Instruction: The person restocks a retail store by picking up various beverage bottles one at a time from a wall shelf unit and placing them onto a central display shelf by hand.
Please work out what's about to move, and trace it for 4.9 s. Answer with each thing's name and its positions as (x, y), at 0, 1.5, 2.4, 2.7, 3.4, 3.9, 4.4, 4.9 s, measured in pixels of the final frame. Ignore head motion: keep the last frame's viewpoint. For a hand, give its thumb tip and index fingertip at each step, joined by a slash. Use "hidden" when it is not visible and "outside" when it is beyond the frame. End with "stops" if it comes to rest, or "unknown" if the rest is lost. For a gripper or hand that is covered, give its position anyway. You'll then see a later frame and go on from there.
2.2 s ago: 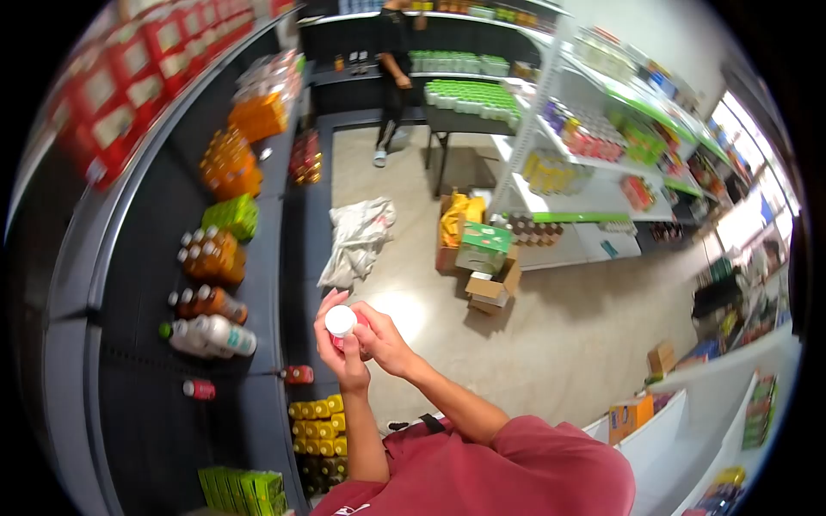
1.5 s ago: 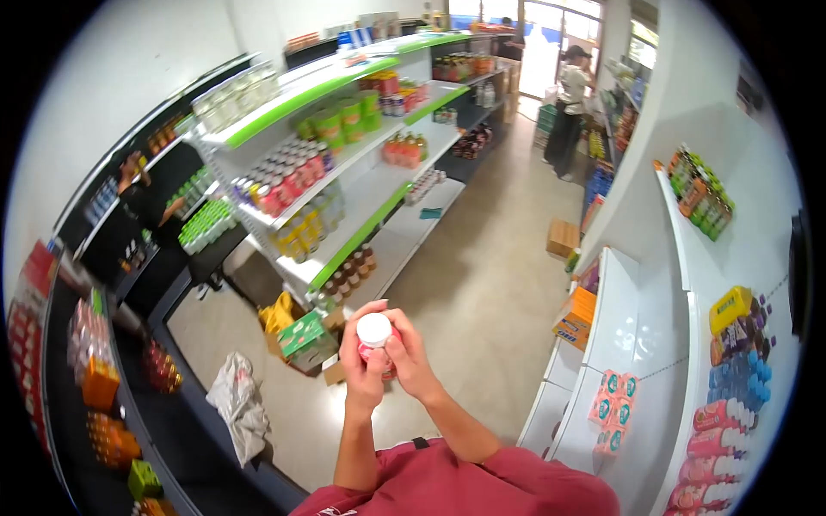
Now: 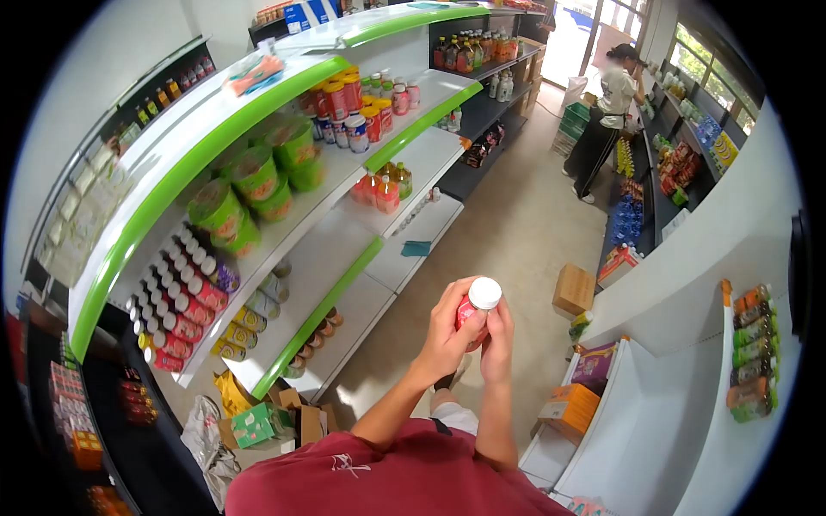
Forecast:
pink drink bottle with white cap: (476, 307) (491, 51) (434, 67) (426, 66) (415, 64) stops
left hand: (483, 312)/(486, 286) (496, 68)/(492, 62) (422, 77)/(415, 79) (419, 78)/(408, 78) (414, 81)/(397, 86) (412, 83)/(401, 84) (421, 81)/(409, 82) (464, 146)/(458, 143)
right hand: (494, 307)/(478, 291) (497, 75)/(491, 76) (427, 85)/(417, 77) (418, 86)/(409, 76) (408, 84)/(403, 72) (407, 86)/(408, 80) (411, 83)/(404, 80) (429, 74)/(426, 74)

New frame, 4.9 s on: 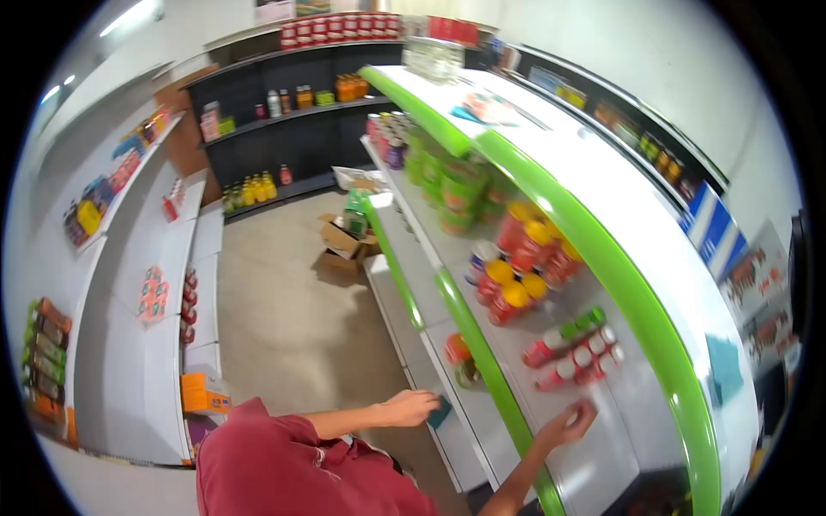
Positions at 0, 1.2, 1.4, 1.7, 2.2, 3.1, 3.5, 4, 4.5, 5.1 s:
left hand: (427, 410)/(436, 404) (270, 331)/(278, 323) (245, 345)/(247, 346) (231, 313)/(232, 314) (228, 286)/(231, 288) (238, 213)/(238, 214) (242, 180)/(244, 182) (241, 161)/(243, 161) (244, 123)/(243, 125) (256, 109)/(256, 107)
right hand: (577, 403)/(579, 399) (307, 318)/(308, 320) (311, 297)/(312, 300) (337, 300)/(340, 306) (313, 262)/(313, 265) (290, 206)/(292, 207) (289, 176)/(290, 180) (279, 172)/(281, 173) (251, 132)/(250, 133) (258, 107)/(260, 105)

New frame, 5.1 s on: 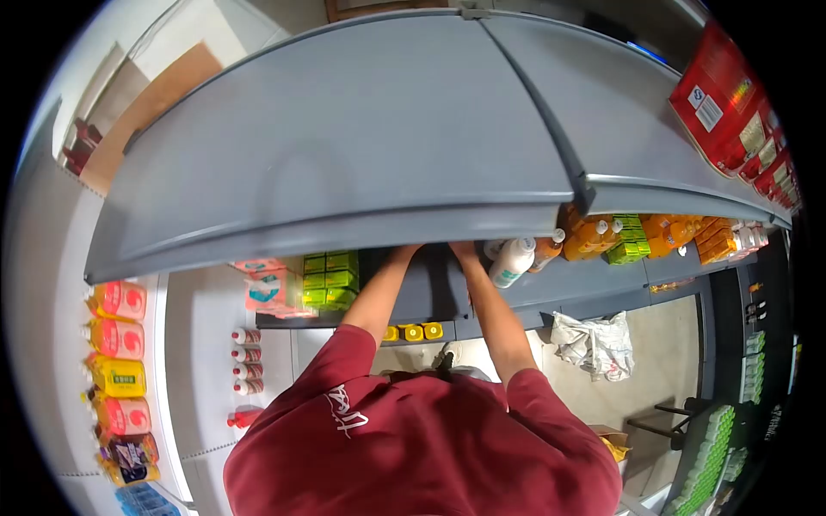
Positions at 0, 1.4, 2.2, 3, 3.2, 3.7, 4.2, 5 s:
left hand: (436, 216)/(433, 201) outside unknown
right hand: (445, 218)/(450, 206) outside outside unknown

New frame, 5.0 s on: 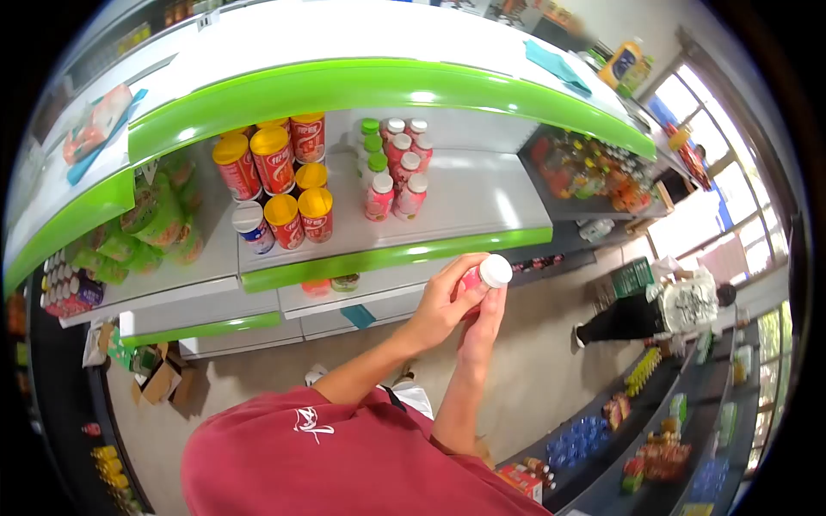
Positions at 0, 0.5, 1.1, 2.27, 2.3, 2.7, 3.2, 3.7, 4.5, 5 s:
pink drink bottle with white cap: (481, 279) (461, 228) (441, 194) (428, 178) (428, 178) (418, 172) (418, 169) (425, 180) stops
left hand: (488, 285)/(490, 260) (485, 218)/(477, 207) (461, 190)/(445, 180) (454, 199)/(435, 182) (454, 199)/(435, 182) (453, 203)/(442, 188) (451, 203)/(437, 191) (381, 340)/(376, 331) (363, 494)/(366, 494) (300, 454)/(303, 449)
right hand: (496, 287)/(491, 260) (488, 218)/(476, 214) (459, 205)/(448, 184) (439, 193)/(438, 168) (440, 192)/(439, 168) (437, 184)/(432, 166) (446, 180)/(428, 174) (447, 236)/(443, 228) (370, 367)/(373, 359) (301, 410)/(309, 401)

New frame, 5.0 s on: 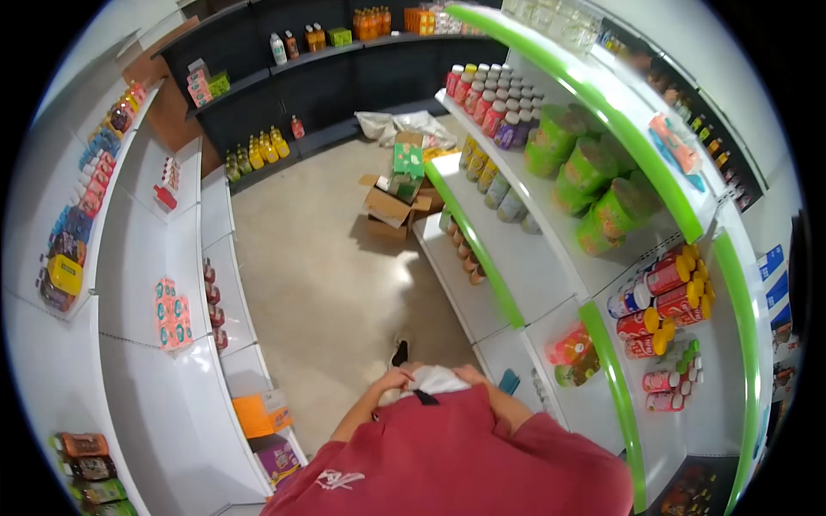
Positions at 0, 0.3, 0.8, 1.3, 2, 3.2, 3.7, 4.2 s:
left hand: (408, 378)/(414, 380) (335, 378)/(335, 382) (376, 294)/(377, 291) (324, 295)/(327, 299) (222, 321)/(225, 321) (66, 265)/(58, 288) (67, 260)/(60, 287) (71, 256)/(50, 283)
right hand: (449, 370)/(454, 374) (442, 338)/(445, 341) (432, 313)/(433, 318) (389, 269)/(394, 273) (233, 267)/(239, 269) (71, 260)/(63, 253) (71, 262)/(64, 255) (60, 249)/(52, 274)

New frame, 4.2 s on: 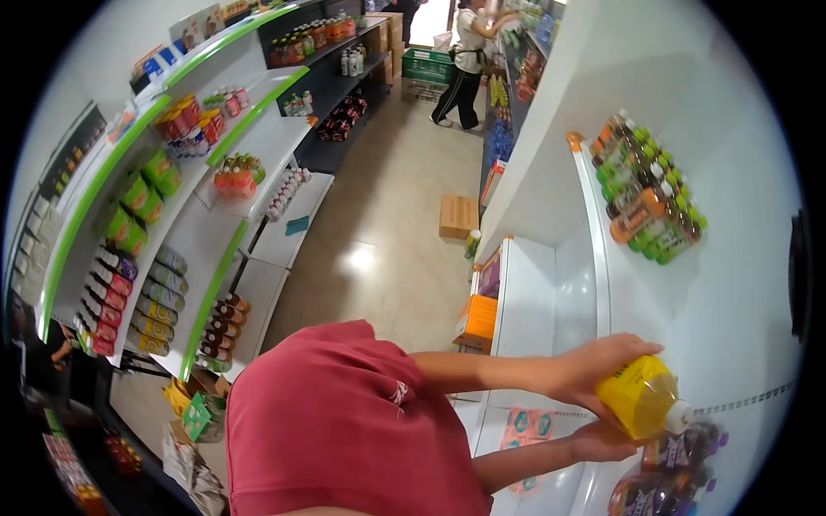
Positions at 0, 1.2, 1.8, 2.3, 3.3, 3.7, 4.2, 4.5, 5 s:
large yellow drink bottle: (643, 397) (327, 122) (324, 64) (300, 48) (259, 67) (250, 72) (250, 85) (246, 85) (241, 85)
left hand: (611, 426)/(657, 347) (321, 131)/(301, 107) (328, 67)/(306, 57) (299, 48)/(283, 44) (261, 70)/(247, 72) (253, 74)/(239, 75) (245, 85)/(239, 88) (244, 81)/(240, 83) (243, 83)/(233, 91)
right hand: (645, 448)/(671, 407) (342, 108)/(343, 109) (338, 51)/(329, 58) (309, 38)/(306, 43) (260, 62)/(257, 62) (250, 69)/(246, 68) (243, 81)/(239, 81) stops

